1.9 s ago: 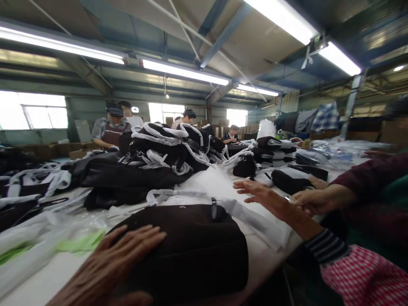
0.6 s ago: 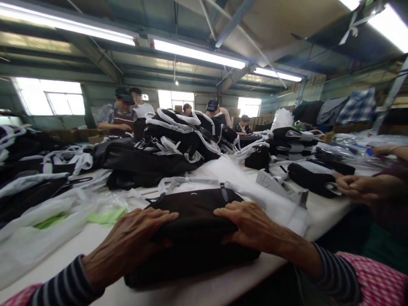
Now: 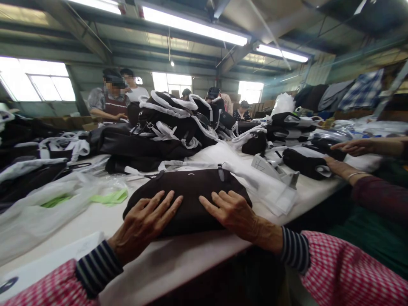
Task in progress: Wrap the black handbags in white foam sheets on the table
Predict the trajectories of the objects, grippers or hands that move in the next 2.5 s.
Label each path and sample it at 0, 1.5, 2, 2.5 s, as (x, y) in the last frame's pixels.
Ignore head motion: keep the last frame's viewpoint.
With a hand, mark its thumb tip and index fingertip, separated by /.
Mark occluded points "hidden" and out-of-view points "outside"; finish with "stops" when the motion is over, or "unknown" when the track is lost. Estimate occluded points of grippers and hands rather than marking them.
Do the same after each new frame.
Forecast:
black handbag: (188, 202) (212, 198) (205, 200) (208, 199)
right hand: (214, 202)/(201, 195) (212, 227)/(207, 215) (252, 164)/(252, 160) unknown

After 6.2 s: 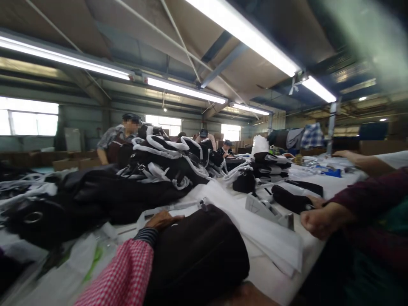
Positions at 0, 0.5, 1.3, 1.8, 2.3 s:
black handbag: (196, 253) (198, 265) (178, 256) (170, 263) (174, 262)
white foam wrapping strip: (185, 209) (185, 209) (176, 218) (182, 216) (184, 208)
left hand: (181, 215)/(170, 224) (183, 218)/(174, 223) (206, 245)/(199, 233) (217, 274)/(209, 242) (224, 270)/(222, 243)

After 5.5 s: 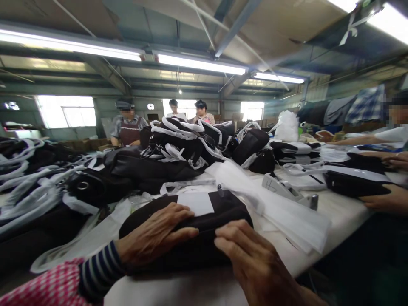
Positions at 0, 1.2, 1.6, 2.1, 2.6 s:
black handbag: (188, 231) hidden (189, 219) (188, 232) (188, 231)
white foam wrapping strip: (196, 204) (189, 170) (196, 192) (195, 208) (190, 210)
left hand: (191, 233)/(198, 221) (188, 146)/(184, 148) (190, 189)/(186, 197) (193, 225)/(193, 228) (182, 247)/(187, 235)

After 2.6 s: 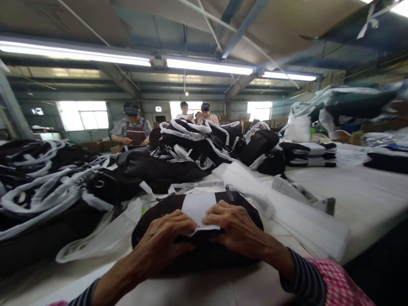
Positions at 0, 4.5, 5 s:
white foam sheet: hidden outside (255, 280)
left hand: (192, 246)/(197, 235) (193, 233)/(195, 226) (193, 237)/(193, 231)
right hand: (208, 240)/(206, 229) outside (249, 260)/(267, 276)

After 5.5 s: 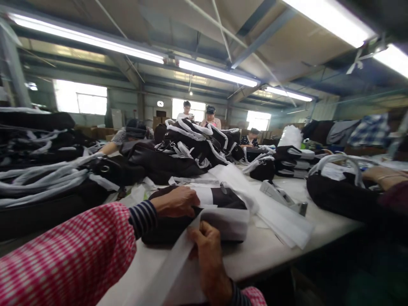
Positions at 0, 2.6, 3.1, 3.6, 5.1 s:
thin white foam roll: hidden hidden hidden (230, 257) (199, 227)

